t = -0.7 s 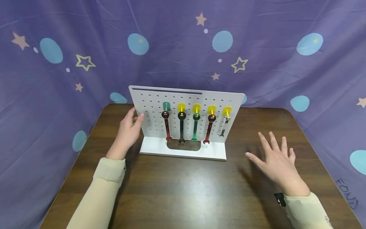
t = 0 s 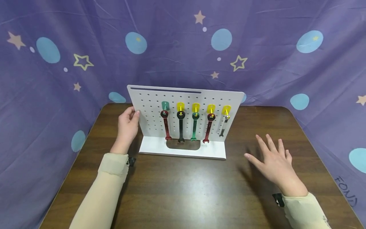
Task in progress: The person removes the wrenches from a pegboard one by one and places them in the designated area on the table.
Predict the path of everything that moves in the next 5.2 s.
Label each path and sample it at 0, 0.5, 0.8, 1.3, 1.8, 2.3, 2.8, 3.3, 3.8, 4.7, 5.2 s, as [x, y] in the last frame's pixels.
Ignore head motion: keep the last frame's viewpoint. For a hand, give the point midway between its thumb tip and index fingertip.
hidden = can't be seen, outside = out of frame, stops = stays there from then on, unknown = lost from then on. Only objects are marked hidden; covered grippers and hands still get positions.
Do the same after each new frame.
small silver wrench: [224, 126] [224, 126] [224, 126] [224, 126] [224, 126] [224, 126] [224, 126] [225, 127] [228, 130] [229, 135] [229, 135]
right hand: [248, 144] [245, 146] [243, 143] [236, 139] [228, 133] [220, 127] [218, 127] [219, 129] [223, 132] [224, 135] [223, 135]

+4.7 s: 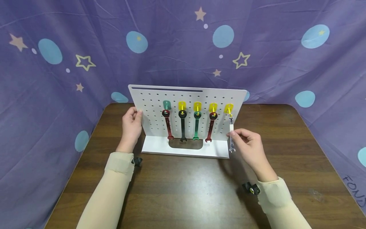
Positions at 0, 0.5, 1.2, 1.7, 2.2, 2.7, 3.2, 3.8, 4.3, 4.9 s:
small silver wrench: [232, 134] [231, 134] [232, 134] [234, 135] [241, 137] [244, 140] [244, 146] [245, 152] [245, 155] [244, 159]
right hand: [226, 134] [226, 134] [227, 133] [229, 133] [236, 137] [240, 140] [240, 146] [240, 150] [241, 153] [240, 159]

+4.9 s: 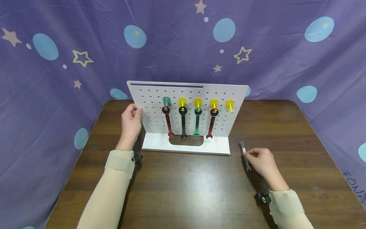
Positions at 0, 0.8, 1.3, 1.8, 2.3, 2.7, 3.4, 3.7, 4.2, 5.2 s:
right hand: [241, 155] [241, 158] [242, 159] [241, 155] [238, 151] [235, 149] [227, 142] [223, 139] [216, 132] [206, 128]

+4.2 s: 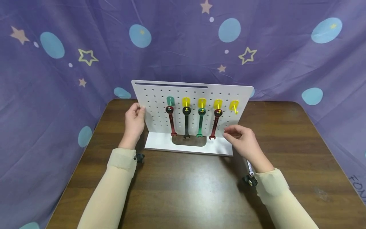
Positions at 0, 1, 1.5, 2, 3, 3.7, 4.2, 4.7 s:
right hand: [220, 132] [209, 129] [210, 127] [210, 129] [211, 132] stops

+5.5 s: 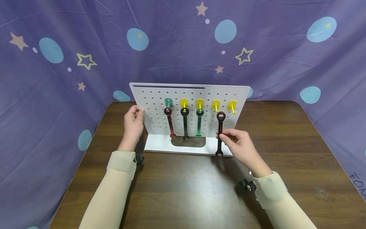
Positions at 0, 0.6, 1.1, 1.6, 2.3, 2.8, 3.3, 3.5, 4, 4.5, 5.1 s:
red combination wrench: [220, 134] [227, 136] [233, 139] [237, 142] [243, 145] [247, 147] [249, 150] [250, 150] [252, 154] [255, 156] [256, 158]
right hand: [215, 136] [221, 137] [228, 139] [232, 141] [238, 143] [241, 146] [244, 148] [245, 149] [246, 151] [249, 153] [251, 155]

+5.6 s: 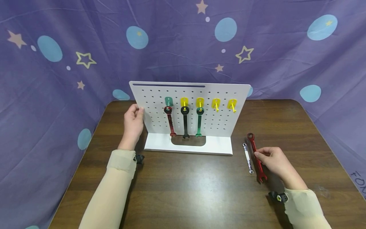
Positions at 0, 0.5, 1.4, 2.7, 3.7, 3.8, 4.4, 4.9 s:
right hand: [251, 154] [251, 154] [251, 155] [252, 155] [242, 141] [241, 141] [235, 139] [228, 139]

